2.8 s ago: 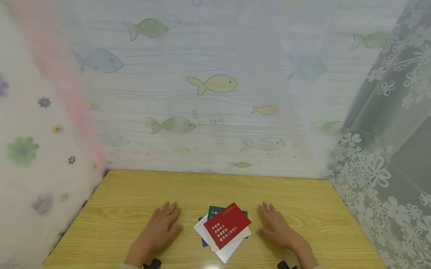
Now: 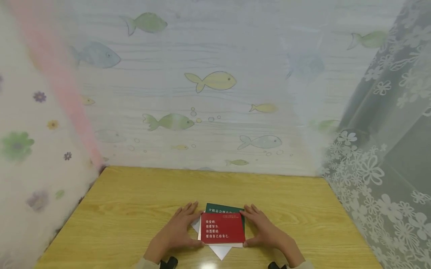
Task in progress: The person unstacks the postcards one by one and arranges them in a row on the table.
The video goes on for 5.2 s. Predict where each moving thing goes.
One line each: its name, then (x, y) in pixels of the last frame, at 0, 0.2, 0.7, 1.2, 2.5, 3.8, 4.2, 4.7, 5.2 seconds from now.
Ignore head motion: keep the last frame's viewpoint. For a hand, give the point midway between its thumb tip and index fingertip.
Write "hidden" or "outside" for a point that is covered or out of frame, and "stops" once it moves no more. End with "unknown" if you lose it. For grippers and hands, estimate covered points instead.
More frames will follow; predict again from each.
red postcard: (223, 228) (221, 228) (218, 224) (216, 218) (208, 206) (204, 197) (203, 191) (201, 187) (200, 185)
pale pink postcard: (222, 245) (222, 245) (206, 231) (194, 221) (203, 222) (203, 217) stops
left hand: (202, 226) (201, 226) (198, 222) (195, 216) (188, 205) (185, 196) (185, 190) (184, 185) (184, 184)
right hand: (239, 227) (238, 227) (237, 224) (234, 219) (225, 206) (220, 197) (218, 192) (216, 187) (216, 186)

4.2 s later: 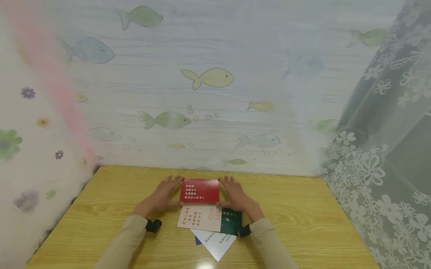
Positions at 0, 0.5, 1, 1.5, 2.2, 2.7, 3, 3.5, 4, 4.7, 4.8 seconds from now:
left hand: (181, 190) (181, 185) (181, 184) (181, 184) (181, 183) (185, 193) (185, 203) (184, 211) stops
right hand: (216, 192) (214, 187) (213, 186) (212, 186) (213, 185) (214, 188) (213, 197) (215, 209) (218, 217) stops

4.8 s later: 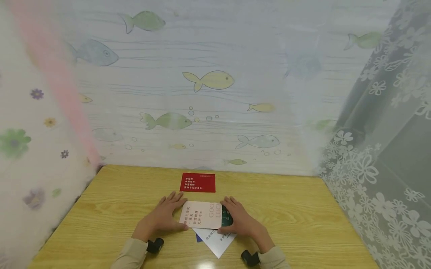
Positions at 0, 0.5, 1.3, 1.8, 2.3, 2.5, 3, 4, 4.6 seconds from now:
pale pink postcard: (201, 214) (202, 215) (207, 214) (214, 213) (221, 213) (224, 213) (231, 214) (238, 212) (239, 211)
left hand: (186, 212) (185, 216) (188, 213) (195, 211) (203, 212) (206, 211) (213, 213) (219, 211) (220, 209)
right hand: (218, 215) (219, 214) (224, 214) (231, 213) (239, 215) unknown

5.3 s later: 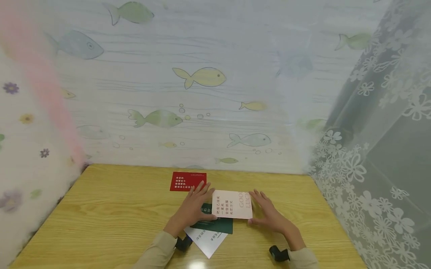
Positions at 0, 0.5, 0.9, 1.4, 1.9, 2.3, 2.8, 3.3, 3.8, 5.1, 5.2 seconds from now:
pale pink postcard: (232, 204) (231, 198) (228, 192) (224, 187) stops
left hand: (213, 203) (213, 197) (211, 192) (208, 187) stops
right hand: (247, 206) (245, 199) (242, 193) (237, 187) (237, 186) (237, 184) (237, 185) (237, 185) (237, 185) (229, 220) (229, 220)

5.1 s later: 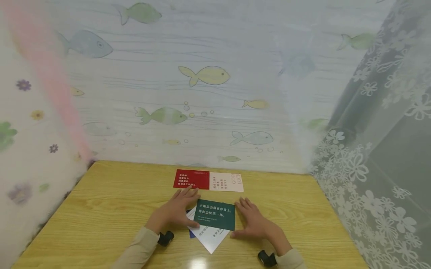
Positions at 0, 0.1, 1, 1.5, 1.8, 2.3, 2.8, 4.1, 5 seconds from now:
dark green postcard: (215, 214) (215, 214) (215, 214) (215, 215) (215, 215) (216, 211) (218, 211) (228, 221) (242, 220)
left hand: (199, 210) (198, 211) (199, 211) (199, 211) (199, 211) (200, 210) (201, 209) (209, 219) (223, 217)
right hand: (231, 217) (231, 217) (230, 217) (230, 219) (231, 217) (232, 212) (235, 213) (246, 224) (257, 221)

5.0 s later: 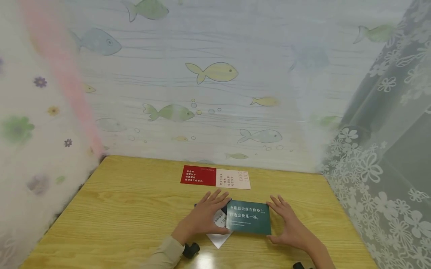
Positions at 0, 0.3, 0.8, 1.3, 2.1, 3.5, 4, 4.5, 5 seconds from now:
dark green postcard: (249, 217) (252, 218) (259, 219) (264, 218) (269, 215) (271, 191) (267, 184) stops
left hand: (229, 214) (232, 216) (239, 216) (245, 216) (250, 212) unknown
right hand: (264, 219) (267, 220) (274, 220) (279, 219) (285, 216) (285, 193) (281, 186) (279, 183) (277, 183)

